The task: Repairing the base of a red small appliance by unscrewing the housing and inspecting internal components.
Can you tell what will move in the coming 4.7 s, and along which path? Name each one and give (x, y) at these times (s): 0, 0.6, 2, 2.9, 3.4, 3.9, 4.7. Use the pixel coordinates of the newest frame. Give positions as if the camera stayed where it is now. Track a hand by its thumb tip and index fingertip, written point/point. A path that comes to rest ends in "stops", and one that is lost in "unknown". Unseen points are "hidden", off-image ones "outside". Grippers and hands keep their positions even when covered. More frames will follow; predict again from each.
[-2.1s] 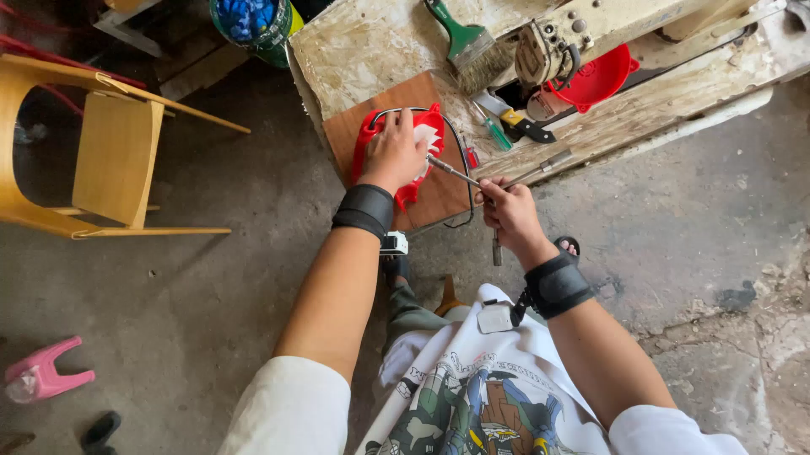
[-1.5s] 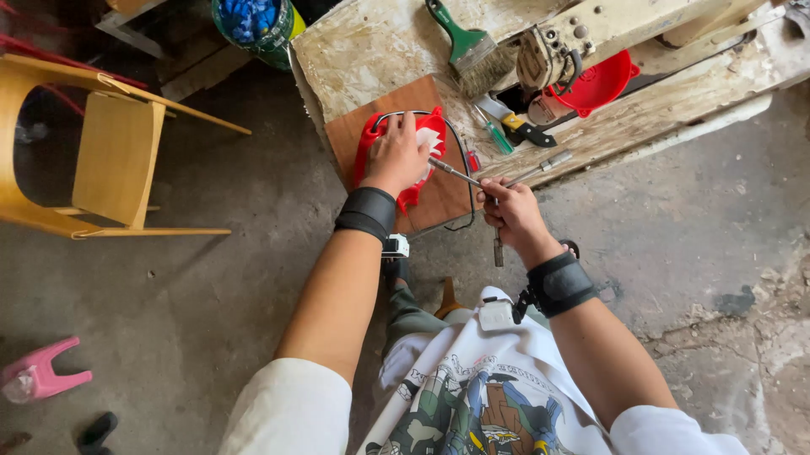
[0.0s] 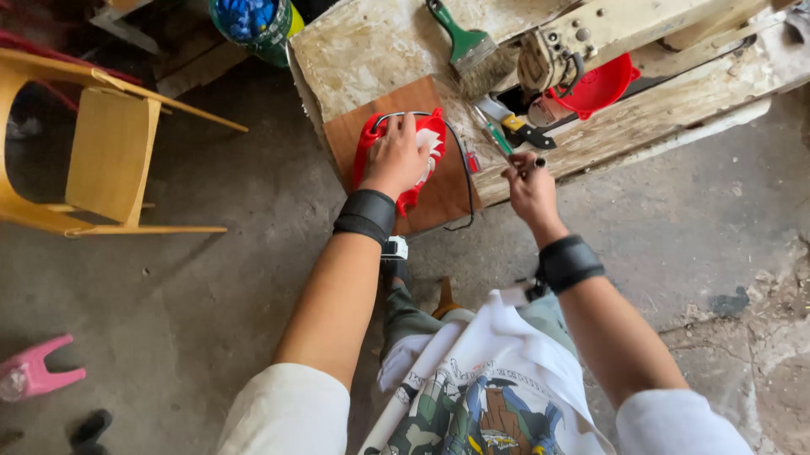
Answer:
metal Y-shaped socket wrench: (521, 169) (501, 144) (500, 135) stops
left hand: (426, 145)/(412, 122) (425, 147)/(410, 122) (429, 144)/(414, 119) (426, 140)/(411, 116) (432, 136)/(412, 117) (428, 134)/(413, 119) (433, 129)/(418, 124)
right hand: (510, 166)/(514, 160) (498, 142)/(511, 141) (439, 162)/(440, 158) (590, 121)/(588, 127) (580, 174)/(574, 179) (466, 167)/(471, 153) (413, 172)/(423, 133)

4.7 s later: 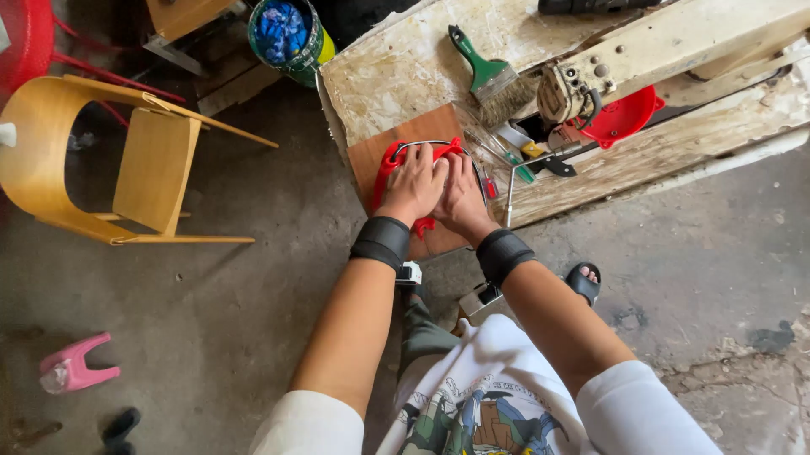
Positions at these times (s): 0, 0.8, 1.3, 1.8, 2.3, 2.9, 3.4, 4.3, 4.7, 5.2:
right hand: (424, 200)/(434, 164) (425, 202)/(441, 153) (462, 196)/(472, 178) (429, 197)/(459, 155) (419, 205)/(451, 152) (426, 184)/(444, 155) (428, 182)/(446, 154) (426, 193)/(450, 155) stops

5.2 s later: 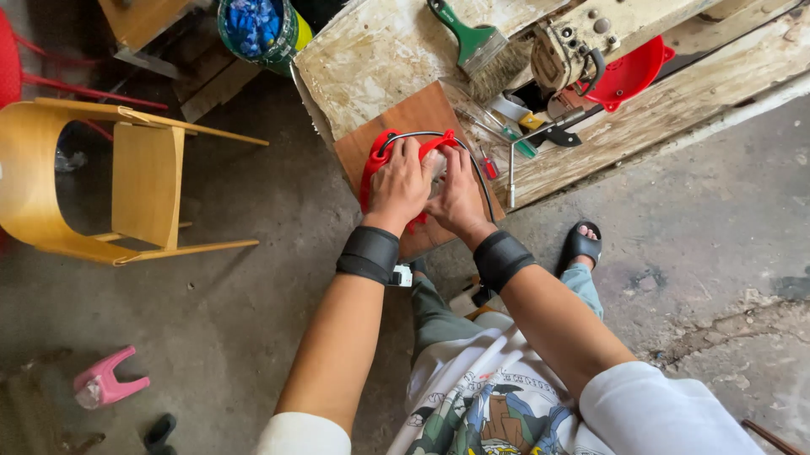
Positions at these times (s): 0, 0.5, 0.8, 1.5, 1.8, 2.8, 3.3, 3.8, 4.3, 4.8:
red appliance housing with black cord: (408, 176) (407, 174) (408, 176) (408, 173) (409, 173) (398, 177) (398, 178) (403, 182) (390, 173) (379, 165)
white plastic impeller: (435, 166) (434, 163) (436, 168) (438, 169) (444, 189) (458, 59) (392, 40) (392, 40) (392, 40) (397, 54)
left hand: (435, 153)/(417, 151) (432, 152)/(414, 148) (432, 153)/(415, 151) (432, 151)/(416, 147) (432, 151)/(415, 148) (435, 169)/(413, 146) (435, 167)/(413, 147) (436, 171)/(415, 148) (428, 163)/(409, 145) (416, 156)/(401, 141)
right hand: (415, 195)/(439, 144) (416, 189)/(439, 144) (416, 197)/(441, 144) (415, 202)/(444, 146) (427, 217)/(455, 161) (437, 94)/(451, 32) (466, 103)/(489, 62) (497, 148)/(508, 128) (393, 63)/(372, 33) (396, 55)/(400, 32)

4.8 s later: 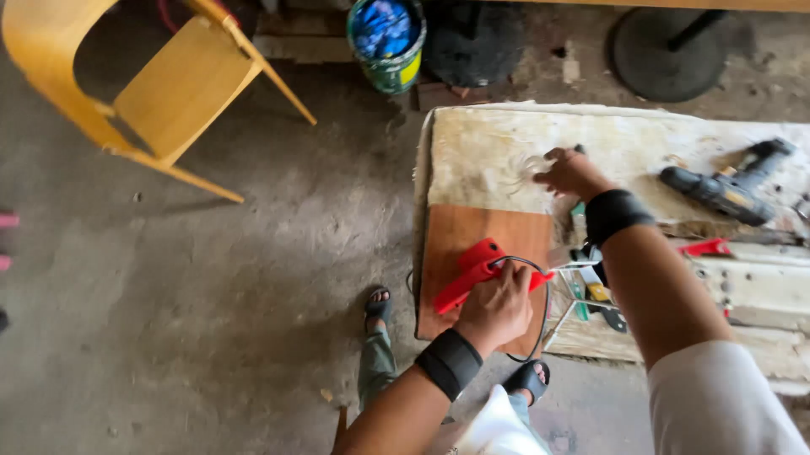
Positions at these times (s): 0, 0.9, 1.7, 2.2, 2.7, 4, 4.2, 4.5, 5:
red appliance housing with black cord: (487, 277) (520, 309) (524, 318) (527, 329) (515, 314) (495, 331) (498, 362) (498, 363) (507, 321)
white plastic impeller: (532, 174) (537, 201) stops
red-handled screwdriver: (553, 318) (553, 318) (553, 318) (553, 318) (553, 318) (553, 318) (553, 318) (561, 330) (577, 356)
left hand: (527, 297)/(524, 276) (538, 314)/(541, 286) (549, 291)/(539, 281) (556, 304)/(549, 290) (547, 302)/(546, 295) (551, 334)/(540, 318) (546, 375)/(546, 350) (524, 368)/(526, 343) (544, 321)/(537, 295)
right hand: (535, 179)/(547, 161) (598, 366)/(604, 354) (551, 335)/(559, 319) (539, 319)/(538, 311) (542, 320)/(541, 311) (533, 368)/(536, 359) (557, 390)/(555, 377) (581, 320)/(602, 339) (560, 379)/(579, 370)

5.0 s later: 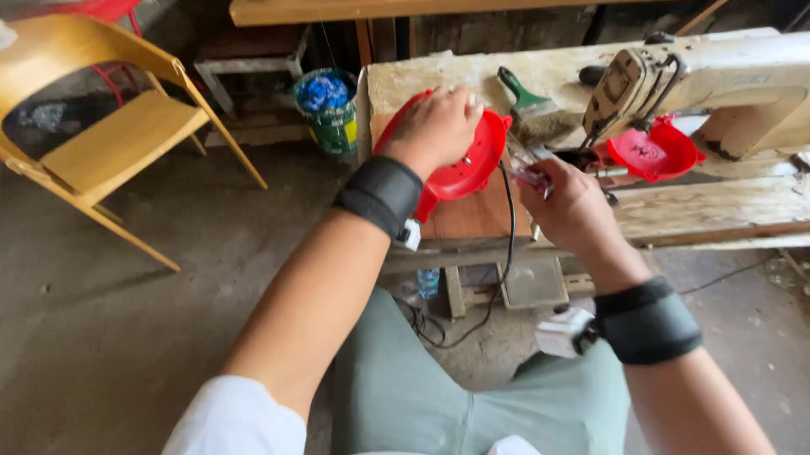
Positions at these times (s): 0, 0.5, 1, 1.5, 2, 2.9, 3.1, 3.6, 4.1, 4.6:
red appliance housing with black cord: (449, 149) (468, 166) (460, 169) (453, 167) (457, 171) (460, 177) (460, 177) (458, 170) stops
red-handled screwdriver: (532, 178) (498, 175) (490, 171) (477, 176) (500, 174) (489, 167) stops
left hand: (478, 106)/(466, 102) (506, 129)/(498, 137) (498, 129)/(489, 138) (493, 132)/(480, 141) (496, 130)/(472, 139) (493, 130)/(479, 137) (495, 131)/(478, 140) (492, 127)/(477, 136) stops
right hand: (521, 184)/(535, 166) (491, 180)/(504, 164) (478, 176)/(488, 159) (472, 183)/(478, 164) (490, 182)/(508, 171) (489, 166)/(502, 184) (480, 171)/(496, 184) (484, 182)/(495, 165) (482, 179)/(502, 178) (478, 174)/(496, 184)

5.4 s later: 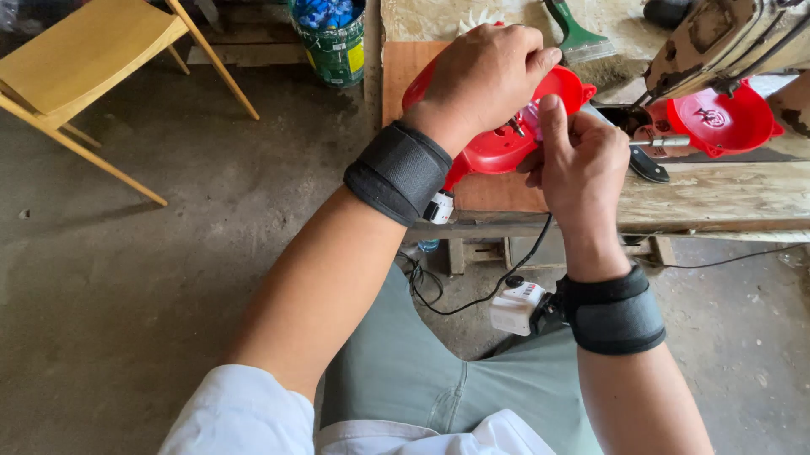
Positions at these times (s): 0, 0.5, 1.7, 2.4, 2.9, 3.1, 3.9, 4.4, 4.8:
red-handled screwdriver: (533, 116) (537, 115) (567, 133) (545, 109) (540, 107) (539, 109) (549, 112) (537, 111) (532, 114)
left hand: (557, 48)/(531, 60) (556, 50)/(529, 63) (555, 47)/(535, 61) (542, 49)/(526, 54) stops
right hand: (544, 99)/(539, 151) (558, 92)/(545, 148) (561, 141)/(584, 138) (547, 107)/(553, 133) (548, 105)/(550, 133) (551, 100)/(549, 139) (544, 123)/(567, 114) (541, 109)/(546, 144) (541, 101)/(543, 144)

